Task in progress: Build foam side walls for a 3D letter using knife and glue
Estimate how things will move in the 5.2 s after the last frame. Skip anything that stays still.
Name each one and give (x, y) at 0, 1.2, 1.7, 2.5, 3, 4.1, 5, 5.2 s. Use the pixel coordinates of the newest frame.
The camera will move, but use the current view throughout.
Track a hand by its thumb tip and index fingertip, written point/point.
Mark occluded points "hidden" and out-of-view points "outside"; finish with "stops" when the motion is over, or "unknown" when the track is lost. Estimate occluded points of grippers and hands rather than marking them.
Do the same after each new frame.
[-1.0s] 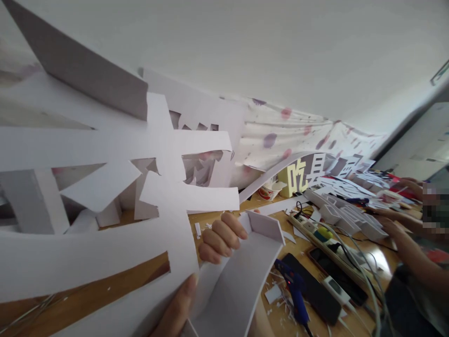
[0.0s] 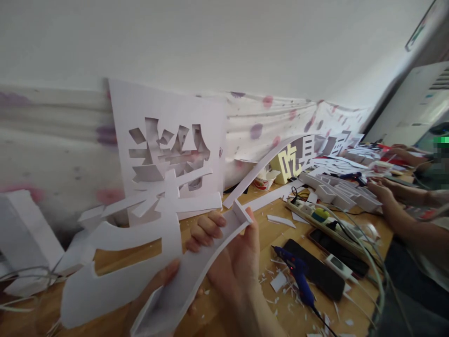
white foam character with partial side walls: (168, 229) hidden (161, 317) (165, 295) stops
yellow utility knife: hidden (246, 298) outside outside outside outside outside outside
right hand: (246, 204)/(226, 229) (255, 309)/(254, 302) outside outside outside outside outside outside

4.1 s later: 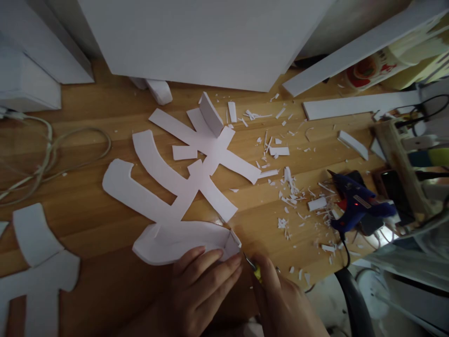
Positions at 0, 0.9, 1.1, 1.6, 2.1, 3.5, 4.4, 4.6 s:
white foam character with partial side walls: (189, 189) (188, 190) (189, 189) (190, 186) (189, 187) (226, 208) (222, 204) (220, 203)
yellow utility knife: (256, 271) (261, 265) (259, 263) (254, 259) (252, 257) (246, 265) (244, 263) (241, 259)
left hand: (224, 285)/(241, 269) (221, 286)/(242, 267) (223, 286)/(242, 269) (222, 286)/(242, 270) (223, 283)/(241, 269) (231, 272)/(245, 279) (226, 267)/(240, 276) (226, 267)/(240, 276)
right hand: (265, 282)/(247, 262) (261, 266)/(252, 261) (259, 260)/(253, 262) (266, 264)/(253, 261) (259, 259)/(250, 261) (257, 281)/(247, 283) (253, 278)/(246, 281) (253, 274)/(244, 269)

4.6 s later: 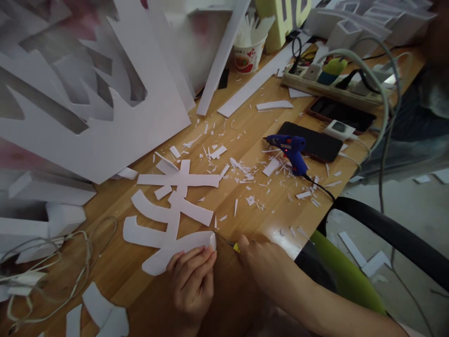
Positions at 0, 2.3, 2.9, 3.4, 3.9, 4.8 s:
white foam character with partial side walls: (174, 215) (168, 218) (178, 222) (187, 240) (164, 265) outside
yellow utility knife: (235, 247) (276, 204) stops
left hand: (206, 256)/(217, 258) (162, 272)/(144, 257) (203, 265)/(191, 267) unknown
right hand: (255, 255)/(246, 255) (212, 250)/(213, 226) (225, 224)/(227, 204) (223, 181)/(227, 171) (218, 189)/(213, 147) unknown

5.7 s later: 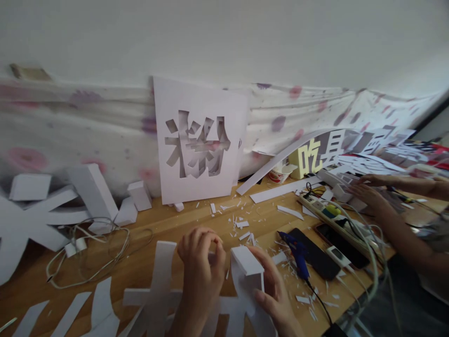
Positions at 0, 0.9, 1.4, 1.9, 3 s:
white foam character with partial side walls: (221, 304) (225, 255) (229, 258) (217, 275) hidden
right hand: (260, 291)/(248, 249) (266, 259)/(264, 250) (273, 254)/(266, 239) (279, 261)/(260, 246) unknown

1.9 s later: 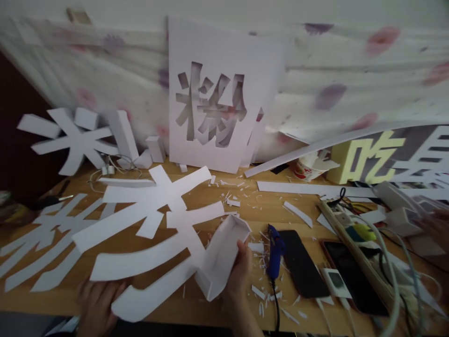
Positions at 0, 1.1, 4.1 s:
left hand: (119, 287)/(124, 286) (97, 273)/(93, 268) unknown

